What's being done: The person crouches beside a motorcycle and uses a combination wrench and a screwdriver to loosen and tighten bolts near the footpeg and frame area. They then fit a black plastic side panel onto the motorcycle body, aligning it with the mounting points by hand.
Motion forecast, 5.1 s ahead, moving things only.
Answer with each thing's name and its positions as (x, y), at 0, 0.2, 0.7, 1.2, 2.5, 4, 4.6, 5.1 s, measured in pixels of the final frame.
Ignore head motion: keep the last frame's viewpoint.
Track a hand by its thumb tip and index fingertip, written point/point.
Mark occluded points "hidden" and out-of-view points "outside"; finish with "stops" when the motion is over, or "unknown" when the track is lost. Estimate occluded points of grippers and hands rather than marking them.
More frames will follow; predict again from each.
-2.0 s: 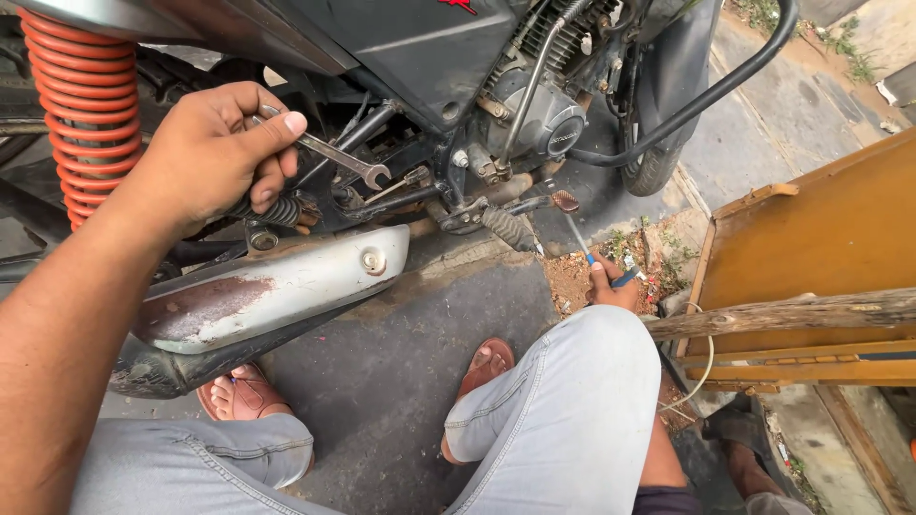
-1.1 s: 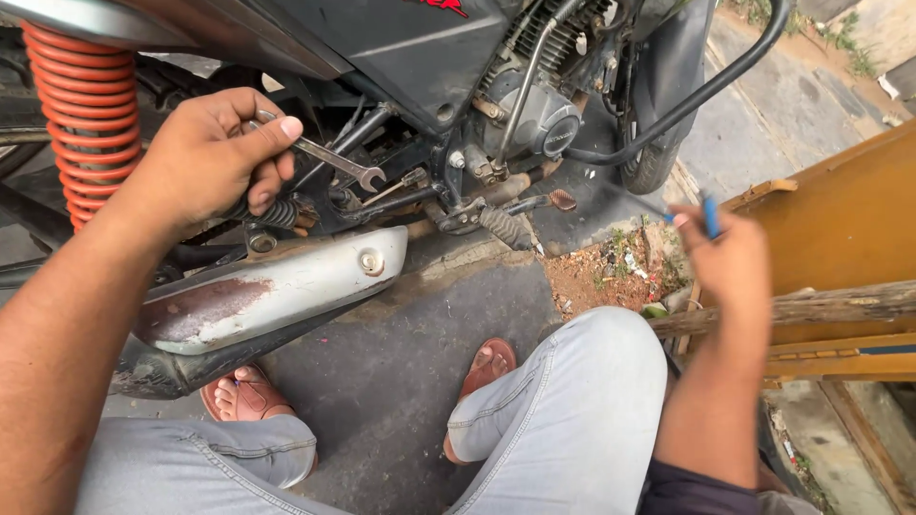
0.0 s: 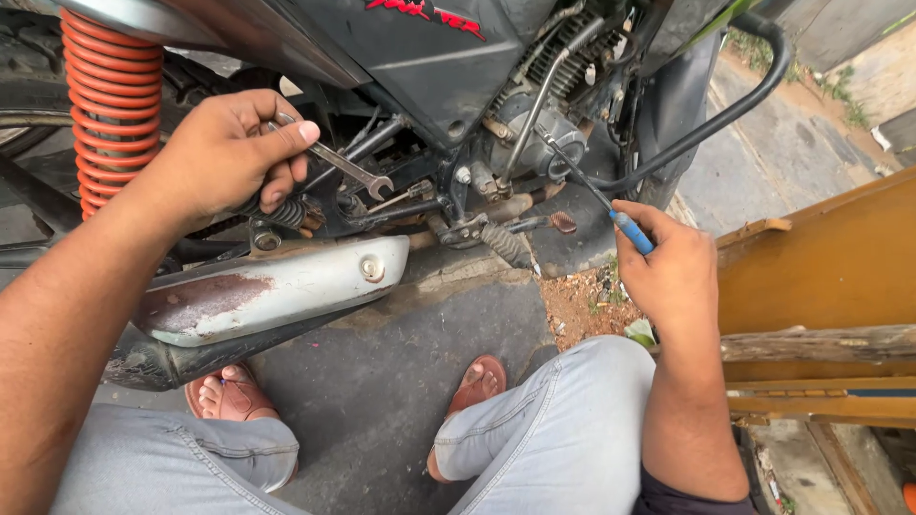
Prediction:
steel open-ended wrench: (335, 159) (334, 157) (337, 159) (334, 159) (337, 159) (340, 165) (327, 171) (321, 177)
blue T-handle socket wrench: (597, 195) (590, 204) (608, 197) (613, 200) (543, 203) (546, 224) (544, 221) (506, 155)
left hand: (313, 131)/(304, 145) (313, 130)/(304, 144) (315, 130)/(305, 145) (314, 130)/(304, 144) (318, 131)/(309, 146) (321, 136)/(309, 150) (320, 139)/(303, 148) (329, 148)/(310, 157)
right hand: (621, 225)/(620, 202) (616, 236)/(613, 211) (644, 218)/(642, 204) (638, 220)/(648, 207) (587, 232)/(587, 219) (576, 247)/(571, 232) (580, 237)/(591, 229) (518, 133)/(521, 117)

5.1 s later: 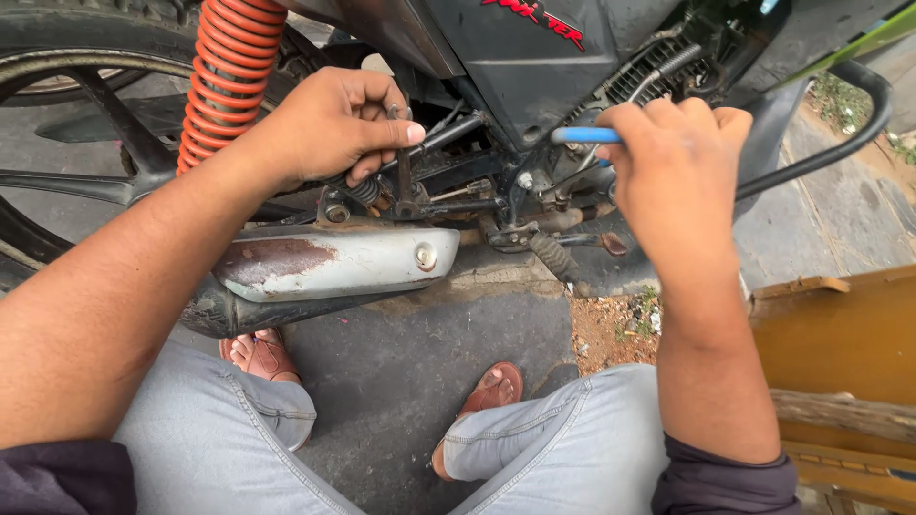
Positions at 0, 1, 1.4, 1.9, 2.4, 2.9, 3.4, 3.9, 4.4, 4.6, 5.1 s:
blue T-handle socket wrench: (590, 167) (583, 164) (592, 166) (628, 156) (615, 168) (619, 147) (605, 179) (602, 183) (606, 192) (596, 202) (618, 210)
right hand: (606, 147)/(613, 132) (606, 138)/(574, 122) (623, 147)/(592, 127) (682, 141)/(670, 112) (657, 139)/(675, 122) (649, 139)/(675, 134) (623, 190)/(619, 173) (619, 199)/(622, 186) (625, 203)/(617, 193) (619, 238)/(602, 225) (652, 245)/(642, 225)

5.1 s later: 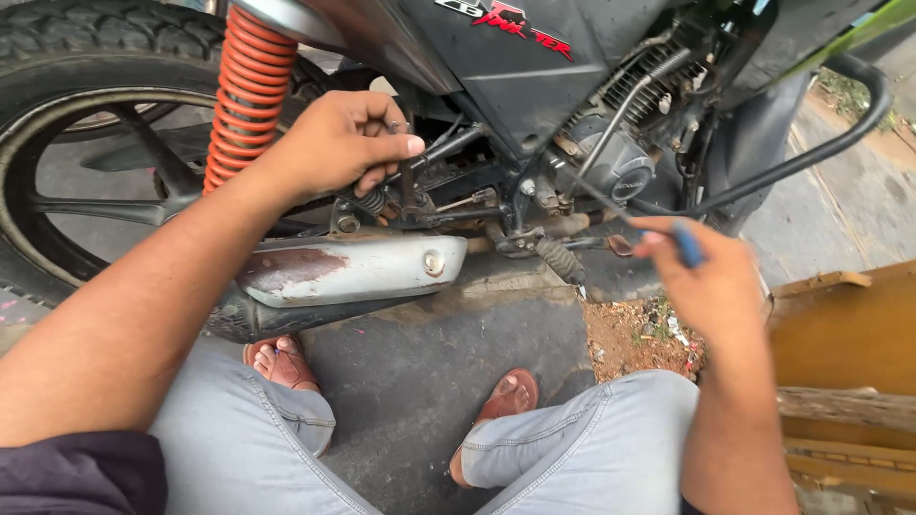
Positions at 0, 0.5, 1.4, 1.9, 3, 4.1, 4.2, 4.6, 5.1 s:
steel open-ended wrench: (406, 175) (404, 174) (402, 175) (404, 172) (406, 168) (359, 150) (338, 146) hidden hidden
blue T-handle socket wrench: (613, 206) (552, 235) (519, 234) (548, 244) (537, 236) (569, 237) (570, 241) (571, 252) (566, 251)
left hand: (418, 146)/(396, 153) (419, 145)/(394, 152) (417, 146)/(397, 152) (413, 139)/(395, 147) (411, 133)/(394, 138) (368, 91)/(369, 93) (359, 90)/(367, 94) (343, 108)/(356, 111) (378, 188)/(384, 183)
right hand: (647, 238)/(637, 220) (581, 271)/(570, 246) (553, 261)/(548, 242) (604, 258)/(594, 241) (587, 253)/(576, 237) (640, 217)/(632, 208) (642, 220)/(633, 210) (636, 225)/(630, 213) (628, 229)/(624, 214)

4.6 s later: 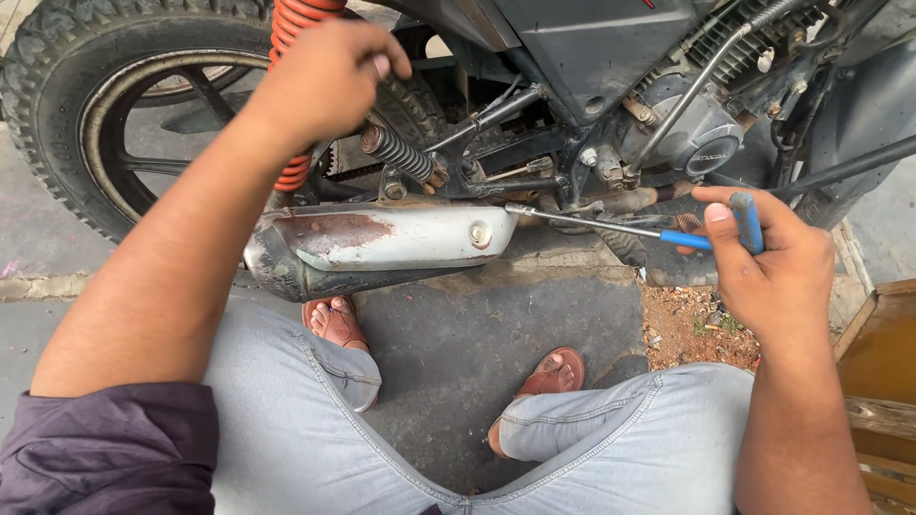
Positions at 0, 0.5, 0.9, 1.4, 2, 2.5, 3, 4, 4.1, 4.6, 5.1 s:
blue T-handle socket wrench: (630, 230) (624, 228) (623, 228) (624, 231) (625, 231) (623, 250) (618, 249) (616, 253) (616, 254) (607, 251) (625, 247)
left hand: (393, 65)/(406, 69) (427, 152)/(434, 147) (429, 168)/(448, 143) (427, 143)/(437, 136) (431, 137)/(437, 128) (433, 133)/(436, 121) (432, 137)/(437, 125) (428, 148)/(434, 136) (428, 150)/(435, 137) (432, 168)/(446, 148) (429, 156)/(445, 146)
right hand: (711, 203)/(706, 189) (702, 207)/(698, 189) (696, 209)/(694, 189) (695, 213)/(692, 193) (694, 215)/(691, 194) (691, 215)/(688, 196) (681, 215)/(680, 196) (678, 219)/(676, 200) (677, 219)/(676, 201) (665, 216)/(669, 200) (695, 200)/(693, 184)

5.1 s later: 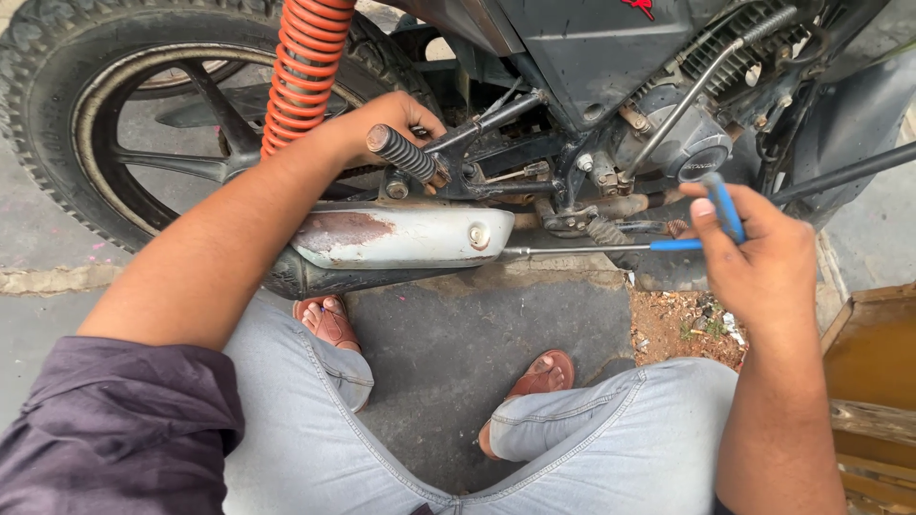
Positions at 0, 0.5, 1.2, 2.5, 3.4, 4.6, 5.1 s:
blue T-handle socket wrench: (623, 248) (634, 225) (615, 195) (623, 189) (618, 202) (607, 176) (596, 192)
left hand: (428, 155)/(444, 146) (424, 155)/(444, 145) (419, 151)/(442, 146) (423, 161)/(443, 147) (420, 145)/(439, 141) (443, 107)/(440, 107) (443, 103)/(442, 111)
right hand: (691, 202)/(688, 187) (720, 190)/(706, 183) (691, 170)/(669, 174) (698, 171)/(681, 172) (680, 187)/(668, 187) (625, 221)/(620, 202) (619, 230)/(611, 214)

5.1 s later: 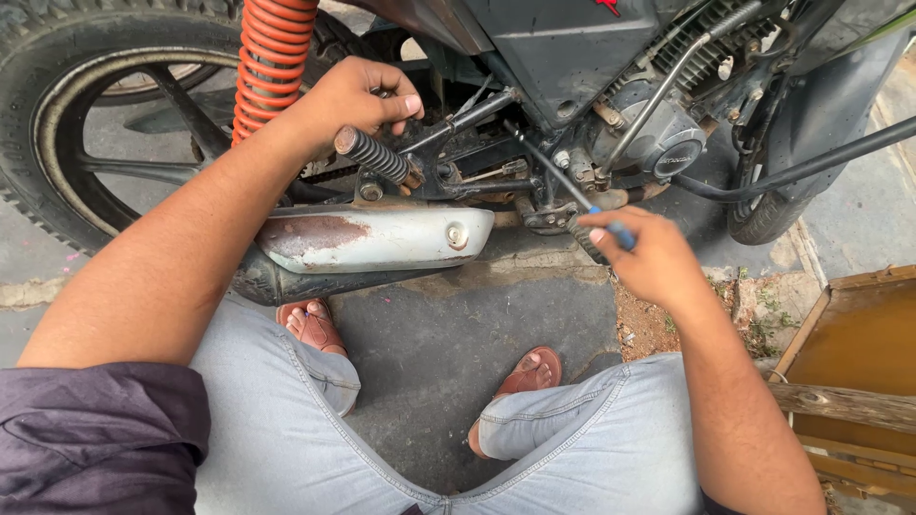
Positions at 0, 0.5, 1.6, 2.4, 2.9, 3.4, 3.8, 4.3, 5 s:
blue T-handle socket wrench: (572, 189) (586, 176) (703, 143) (616, 163) (585, 172) (546, 178) (528, 188) (541, 178) (525, 177)
left hand: (417, 104)/(416, 112) (417, 110)/(415, 108) (417, 102)/(416, 110) (423, 108)/(415, 114) (424, 111)/(417, 114) (424, 111)/(429, 86) (423, 113)/(428, 58) (422, 113)/(429, 64) (422, 115)/(430, 70)
right hand: (596, 227)/(588, 211) (627, 210)/(615, 194) (833, 195)/(802, 170) (692, 204)/(681, 188) (655, 211)/(645, 197) (578, 251)/(561, 228) (562, 248)/(549, 224) (572, 239)/(561, 213) (550, 247)/(537, 220)

